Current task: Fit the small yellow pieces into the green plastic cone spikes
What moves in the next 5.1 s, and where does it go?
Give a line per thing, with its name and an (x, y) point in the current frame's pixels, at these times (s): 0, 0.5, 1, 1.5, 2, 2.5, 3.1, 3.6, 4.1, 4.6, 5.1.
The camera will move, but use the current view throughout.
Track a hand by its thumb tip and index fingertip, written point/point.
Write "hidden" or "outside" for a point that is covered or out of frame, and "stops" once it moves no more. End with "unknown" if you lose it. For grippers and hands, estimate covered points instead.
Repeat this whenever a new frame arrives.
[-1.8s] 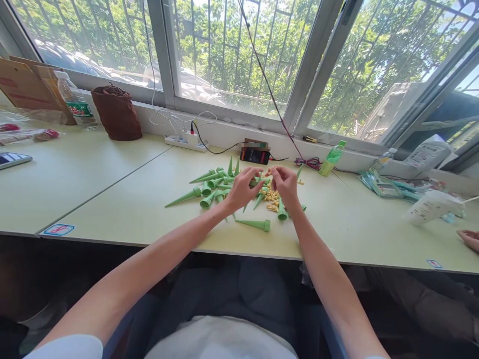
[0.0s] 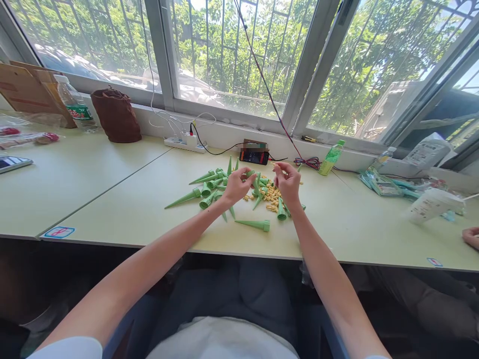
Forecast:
small yellow plastic piece: (275, 166) (264, 174) (262, 174) (260, 174) stops
right hand: (277, 165)/(274, 166) (262, 174)/(262, 175) (261, 175)/(261, 177) (260, 175)/(260, 177) (261, 175)/(260, 177) (261, 175)/(260, 178) (261, 176)/(260, 180) stops

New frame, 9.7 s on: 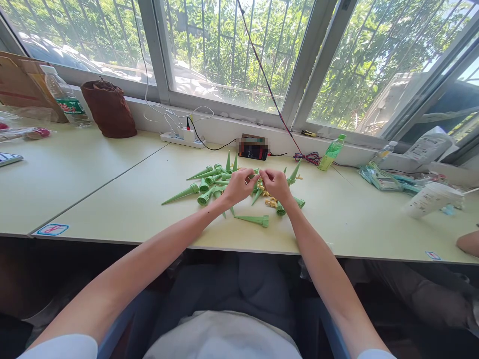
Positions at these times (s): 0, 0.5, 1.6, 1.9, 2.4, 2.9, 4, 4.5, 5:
small yellow plastic piece: (260, 172) (260, 171) (261, 171) (261, 170) (261, 171) (261, 171) (264, 214) stops
right hand: (259, 170)/(265, 183) (259, 169)/(266, 183) (260, 168)/(265, 184) (260, 168)/(266, 184) (260, 168)/(265, 184) (261, 168)/(266, 184) (260, 175)/(263, 184) (263, 197)/(264, 195) (269, 194)/(270, 193)

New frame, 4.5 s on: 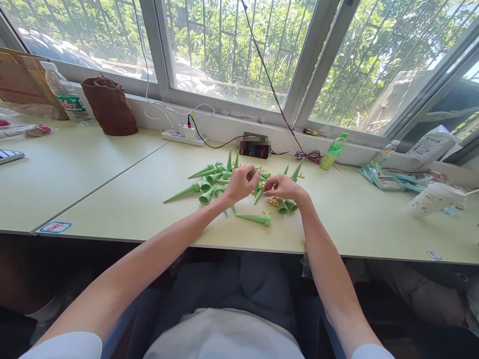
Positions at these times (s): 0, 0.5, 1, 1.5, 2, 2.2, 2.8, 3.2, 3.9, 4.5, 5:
small yellow plastic piece: hidden hidden hidden hidden (274, 199) (269, 178) (263, 175) (263, 175) (262, 173) (260, 171) (257, 175)
left hand: (261, 173)/(255, 180) (259, 172)/(253, 181) (260, 172)/(253, 181) (260, 173)/(253, 182) (263, 174)/(255, 182) (263, 174)/(254, 183) (265, 175)/(255, 185) (264, 175)/(253, 185) (263, 176)/(248, 185) stops
right hand: (264, 195)/(265, 194) (271, 192)/(272, 191) (273, 200)/(276, 196) (276, 205)/(278, 201) (274, 201)/(277, 202) (268, 180)/(270, 183) (262, 174)/(265, 177) (262, 175)/(265, 178) (262, 174)/(264, 180) (261, 173)/(259, 180) (258, 177)/(258, 183)

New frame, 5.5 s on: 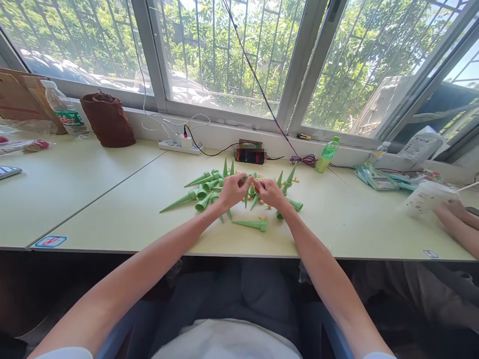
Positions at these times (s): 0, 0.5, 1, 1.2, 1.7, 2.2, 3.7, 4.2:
green plastic cone spike: (247, 191) (251, 187) (251, 179) (252, 180) (254, 172) (257, 174) (254, 176) (258, 179)
left hand: (254, 178)/(245, 188) (254, 175)/(248, 185) (249, 168)/(250, 188) (253, 171)/(253, 187) (257, 183)/(257, 183) (252, 170)/(250, 185) (249, 166)/(252, 192) (256, 173)/(257, 189)
right hand: (254, 180)/(260, 193) (254, 177)/(260, 189) (256, 177)/(257, 184) (257, 176)/(259, 185) (259, 174)/(265, 186) (263, 170)/(264, 182) stops

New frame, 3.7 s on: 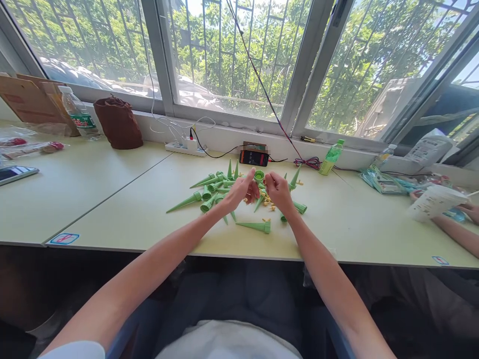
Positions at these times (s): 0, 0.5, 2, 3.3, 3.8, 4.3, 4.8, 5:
left hand: (253, 168)/(256, 193) (261, 175)/(261, 190) (261, 188)/(266, 181) (264, 187)/(261, 184) (260, 172)/(259, 191) (255, 170)/(260, 197) (258, 173)/(262, 197) (258, 174)/(262, 197)

